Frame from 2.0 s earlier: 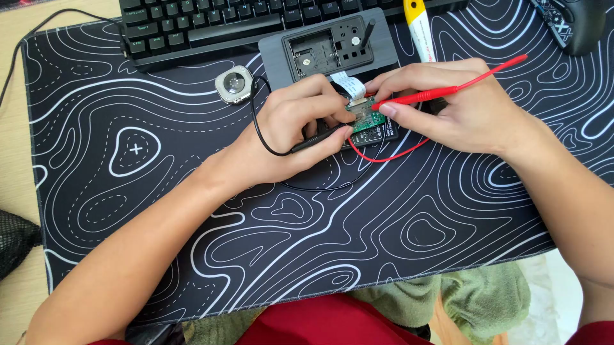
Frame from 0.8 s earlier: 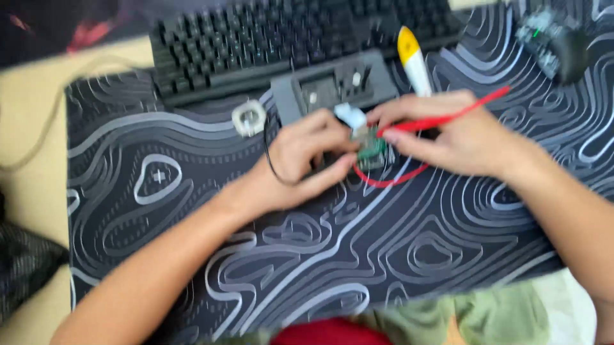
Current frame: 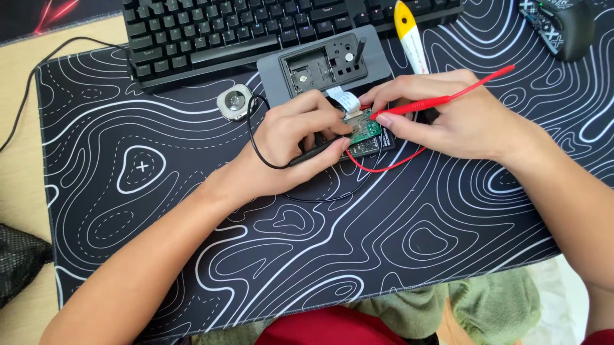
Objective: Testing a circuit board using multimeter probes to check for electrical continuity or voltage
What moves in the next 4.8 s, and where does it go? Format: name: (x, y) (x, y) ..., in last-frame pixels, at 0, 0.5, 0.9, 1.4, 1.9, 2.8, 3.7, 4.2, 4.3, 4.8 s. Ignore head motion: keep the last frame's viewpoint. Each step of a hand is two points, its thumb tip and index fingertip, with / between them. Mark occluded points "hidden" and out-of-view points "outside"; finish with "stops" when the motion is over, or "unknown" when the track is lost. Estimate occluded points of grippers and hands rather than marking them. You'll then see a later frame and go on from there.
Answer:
black multimeter probe: (314, 152) (312, 154) (316, 158) (312, 155) (318, 155) (316, 170) stops
green circuit board: (363, 127) (363, 128) (362, 127) (362, 128) (362, 128) (365, 143) (364, 144) (366, 146) stops
black pocket multimeter: (368, 145) (368, 145) (368, 145) (368, 145) (369, 146) (370, 161) (369, 162) (369, 165) stops
left hand: (346, 141)/(351, 131) (346, 144)/(350, 133) (347, 144)/(351, 134) (344, 144)/(349, 136) (347, 146)/(351, 137) (348, 162)/(350, 150) (348, 161)/(354, 151) (345, 161)/(347, 159) stops
right hand: (384, 122)/(372, 110) (382, 122)/(372, 110) (381, 121)/(375, 110) (380, 123)/(372, 114) (381, 123)/(371, 114) (382, 136)/(372, 131) (381, 136)/(372, 130) (382, 136)/(375, 132) (382, 136)/(375, 132) (379, 141)/(375, 136)

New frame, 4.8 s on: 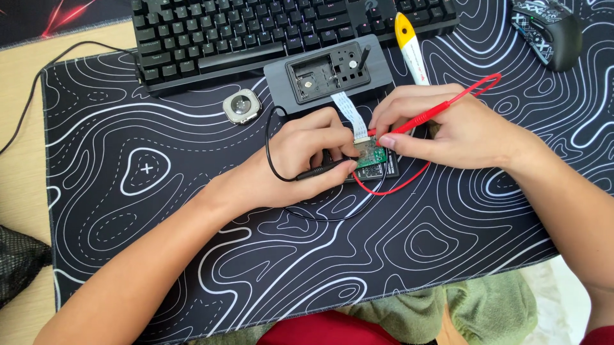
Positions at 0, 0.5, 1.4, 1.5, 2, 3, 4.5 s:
red multimeter probe: (415, 122) (415, 122) (414, 118) (415, 118) (406, 143) (412, 140) (419, 121)
right hand: (382, 144)/(378, 140) (381, 144)/(377, 142) (378, 142)/(373, 138) (378, 140)/(374, 137) (379, 156)/(366, 142) (380, 150)/(372, 144) (383, 143)/(378, 137)

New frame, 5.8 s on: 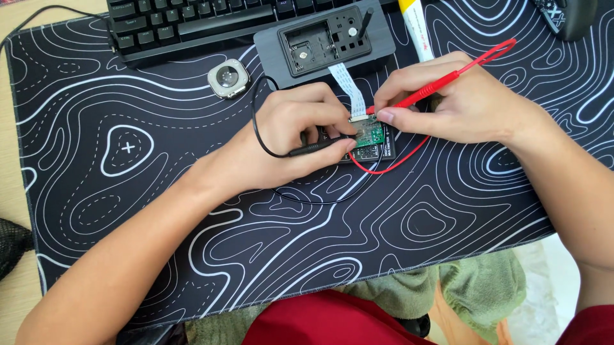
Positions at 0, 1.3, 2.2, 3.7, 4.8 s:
black multimeter probe: (317, 147) (313, 140) (315, 142) (318, 139) (309, 136)

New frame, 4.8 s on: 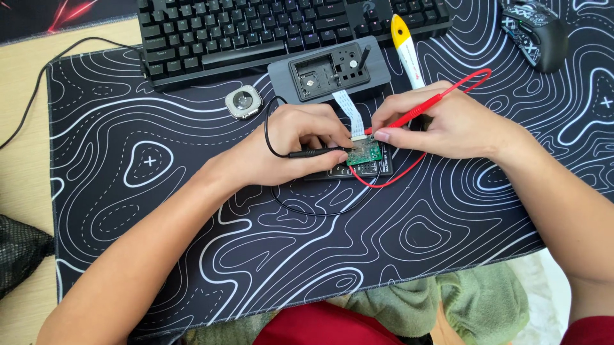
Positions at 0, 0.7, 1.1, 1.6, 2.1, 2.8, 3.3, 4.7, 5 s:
black multimeter probe: (315, 152) (314, 155) (319, 162) (317, 156) (320, 159) (320, 161) (320, 162) (320, 163) (318, 167)

